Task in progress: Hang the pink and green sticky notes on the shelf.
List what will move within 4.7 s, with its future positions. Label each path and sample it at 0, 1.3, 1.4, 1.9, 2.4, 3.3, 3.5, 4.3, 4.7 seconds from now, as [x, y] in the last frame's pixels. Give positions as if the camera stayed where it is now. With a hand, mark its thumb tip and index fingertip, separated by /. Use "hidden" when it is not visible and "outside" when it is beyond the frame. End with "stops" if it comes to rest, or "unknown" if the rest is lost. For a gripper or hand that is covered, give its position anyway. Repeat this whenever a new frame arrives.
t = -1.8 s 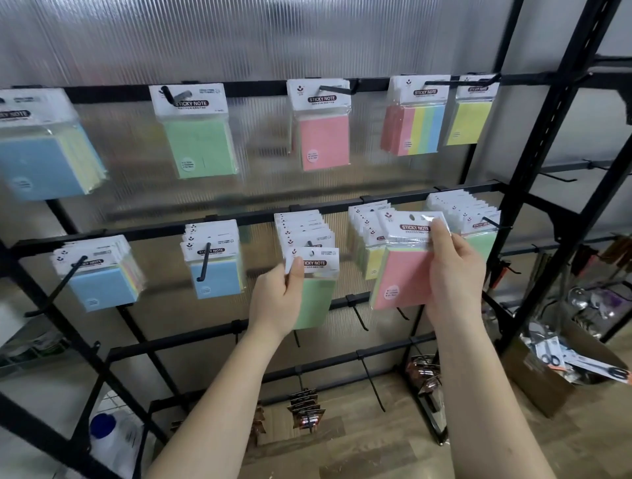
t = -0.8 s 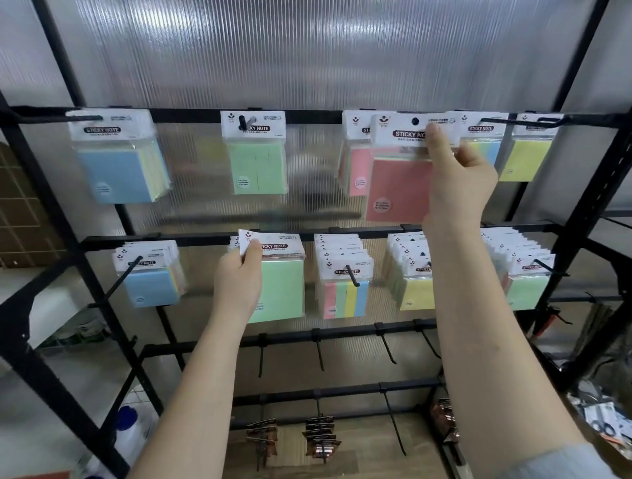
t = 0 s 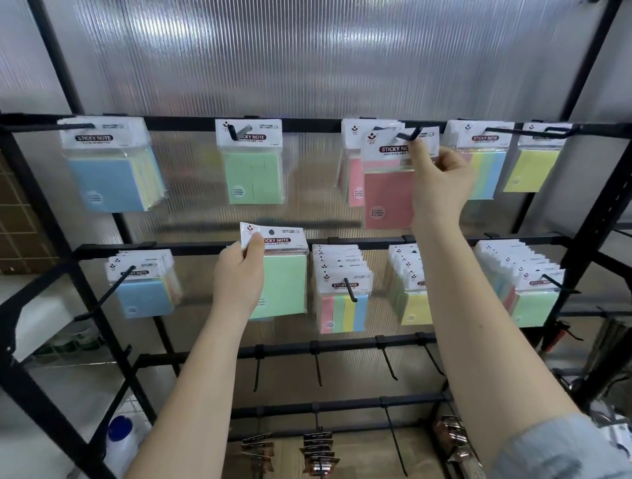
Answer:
pink sticky note pack: [397, 180] [374, 167] stops
green sticky note pack: [275, 272] [242, 242] [237, 230] [233, 180] [242, 180] [255, 165] stops
multicolored striped sticky note pack: [344, 304] [344, 304] [344, 304] [344, 304] [344, 304] [344, 304] [344, 304] [337, 310] [350, 334]
left hand: [256, 231]/[268, 256] [225, 199]/[233, 207] [217, 181]/[226, 193] [213, 132]/[220, 144] [224, 135]/[231, 146] [248, 139]/[219, 138] [242, 149]/[213, 147] [220, 263]/[216, 264] [215, 275]/[213, 274]
right hand: [412, 134]/[417, 161] [371, 245]/[365, 252] [363, 266]/[357, 271] [350, 281]/[349, 283] [349, 280]/[348, 285] [371, 276]/[363, 274] [371, 286]/[378, 277] [358, 293]/[349, 310] [374, 297]/[379, 327]

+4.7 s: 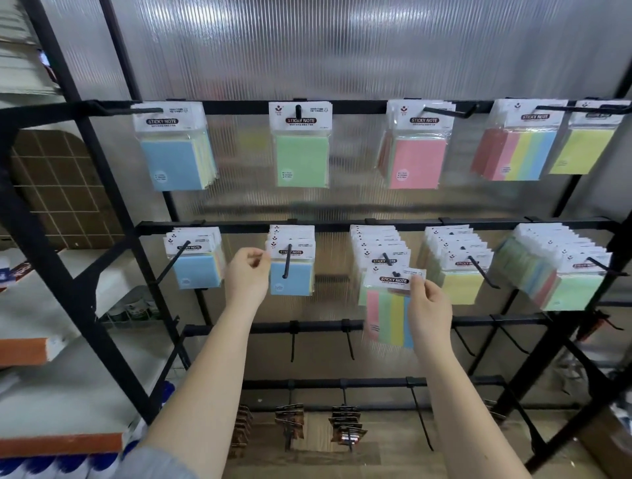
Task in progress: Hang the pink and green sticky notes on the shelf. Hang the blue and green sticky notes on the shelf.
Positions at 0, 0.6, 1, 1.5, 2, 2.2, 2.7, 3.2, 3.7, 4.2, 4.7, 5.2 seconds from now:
multicolored striped sticky note pack: [392, 307] [398, 298] [402, 295] [397, 292] [360, 280] [340, 272] [303, 258] [293, 255] [287, 249] [294, 245] [307, 253] [375, 258]
blue sticky note pack: [291, 269] [295, 269] [299, 270] [283, 296] [229, 256] [189, 221] [109, 154] [110, 151] [153, 151] [171, 148] stops
left hand: [265, 250]/[261, 249] [276, 258]/[272, 263] [287, 263]/[294, 267] [266, 267]/[268, 291] [212, 227]/[208, 259] [171, 193]/[172, 222] [74, 115]/[87, 147] [70, 107]/[88, 130] [124, 119]/[134, 133] [149, 112]/[141, 126] [161, 156]/[161, 159] [250, 224]/[258, 227]
right hand: [416, 273]/[422, 300] [432, 264]/[415, 293] [436, 263]/[419, 292] [436, 258]/[413, 283] [397, 242]/[383, 269] [373, 233]/[359, 260] [328, 221]/[328, 251] [319, 218]/[318, 249] [311, 211]/[316, 239] [318, 206]/[322, 235] [327, 213]/[333, 246] [414, 219]/[407, 255]

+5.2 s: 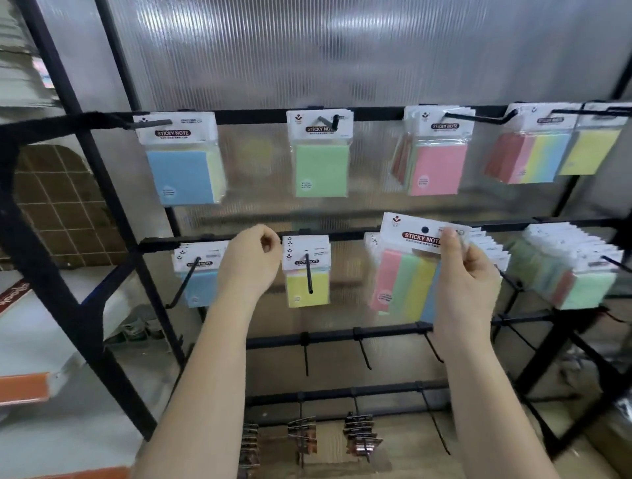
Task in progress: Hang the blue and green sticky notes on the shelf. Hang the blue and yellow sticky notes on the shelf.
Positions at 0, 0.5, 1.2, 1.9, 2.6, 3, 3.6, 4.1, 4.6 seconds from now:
multicolored striped sticky note pack: [413, 270] [562, 232] outside [618, 153] [537, 146] [546, 146] stops
yellow sticky note pack: [482, 283] [482, 283] [482, 283] [482, 283] [482, 283] [482, 283] [482, 283] [481, 292] [515, 319]
left hand: [271, 238]/[280, 240] [372, 242]/[381, 239] [456, 237]/[461, 233] [455, 234]/[460, 231] [430, 231]/[435, 230] [418, 233]/[431, 232] [391, 259]/[402, 257] [378, 267]/[391, 266] [386, 271]/[376, 262]
right hand: [454, 228]/[452, 267] [588, 184]/[609, 227] outside outside [568, 102]/[574, 116] [582, 164]/[576, 156] [510, 279]/[498, 267] [500, 280]/[492, 286] [539, 301]/[539, 324]

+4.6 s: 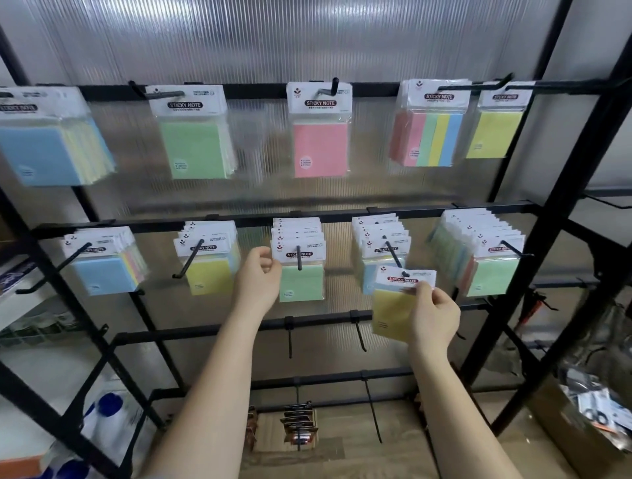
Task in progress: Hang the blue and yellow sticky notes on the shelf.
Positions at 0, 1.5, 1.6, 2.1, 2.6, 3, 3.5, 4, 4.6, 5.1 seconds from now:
yellow sticky note pack: [400, 304] [384, 276] [375, 277] [342, 282] [335, 279] [332, 279] [338, 273] [350, 273] [432, 244] [549, 201]
green sticky note pack: [300, 274] [258, 262] [244, 247] [166, 145] [159, 133] [172, 144] [197, 137] [196, 135] [189, 138] [189, 138]
left hand: [275, 257]/[271, 247] [231, 225]/[221, 258] [212, 210]/[204, 242] [103, 97]/[106, 143] [96, 79]/[109, 119] [120, 96]/[132, 131] [183, 115]/[148, 115] [186, 129]/[148, 123] [284, 179]/[292, 183] [377, 210]/[383, 215]
right hand: [423, 286]/[417, 308] [412, 250]/[396, 277] [401, 250]/[388, 278] [365, 255]/[367, 284] [359, 251]/[368, 282] [356, 251]/[366, 282] [365, 245]/[377, 274] [375, 249]/[388, 275] [465, 215]/[443, 248] [586, 168]/[565, 183]

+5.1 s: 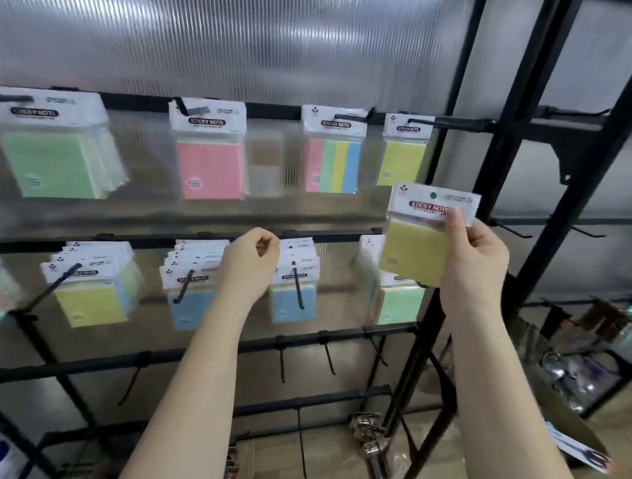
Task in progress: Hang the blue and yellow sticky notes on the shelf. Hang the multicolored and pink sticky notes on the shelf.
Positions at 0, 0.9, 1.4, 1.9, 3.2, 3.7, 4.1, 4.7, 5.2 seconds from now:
yellow sticky note pack: [424, 236] [481, 162] [421, 156] [404, 151] stops
green sticky note pack: [401, 298] [401, 298] [401, 298] [401, 298] [397, 296] [405, 305] [423, 317] [436, 317] [432, 316]
blue sticky note pack: [293, 294] [293, 294] [293, 294] [293, 294] [293, 294] [293, 294] [296, 294] [300, 302] [295, 338]
left hand: [272, 237]/[279, 242] [291, 253]/[292, 254] [306, 236]/[310, 239] [295, 235]/[298, 235] [269, 263]/[274, 266] [268, 275]/[269, 270] [279, 282]/[272, 273] [284, 284]/[293, 291] [279, 301]/[276, 332]
right hand: [455, 205]/[436, 219] [495, 123]/[488, 134] [429, 124]/[427, 136] [412, 126]/[423, 130] [422, 297]/[409, 291] [433, 290]/[415, 301] [462, 302]/[436, 315] [481, 298]/[452, 298] [481, 296]/[448, 298]

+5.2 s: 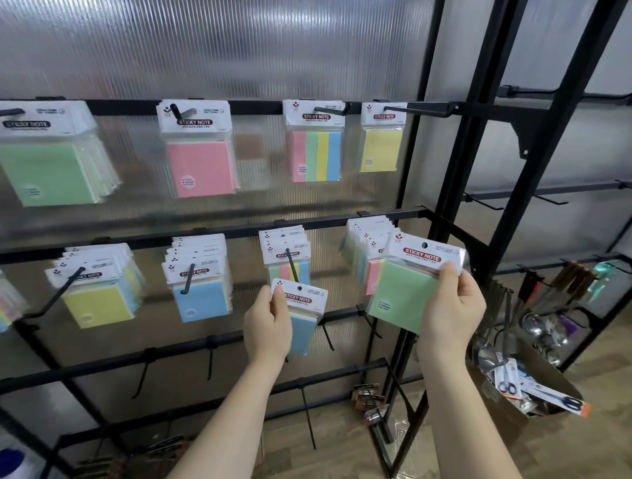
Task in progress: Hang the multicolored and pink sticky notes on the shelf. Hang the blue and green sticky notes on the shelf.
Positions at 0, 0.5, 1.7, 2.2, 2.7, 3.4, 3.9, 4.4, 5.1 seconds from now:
green sticky note pack: [414, 283] [354, 266] outside outside outside [64, 156] [51, 157] stops
blue sticky note pack: [295, 317] [225, 274] outside outside outside outside outside outside outside
left hand: [278, 285]/[278, 313] [193, 242]/[199, 274] outside outside outside outside outside outside outside
right hand: [454, 263]/[426, 267] [372, 232]/[365, 257] [13, 202]/[18, 238] outside outside/[7, 165] [32, 116]/[92, 120] [53, 213]/[61, 206] [65, 272]/[69, 269] [74, 272]/[77, 268]

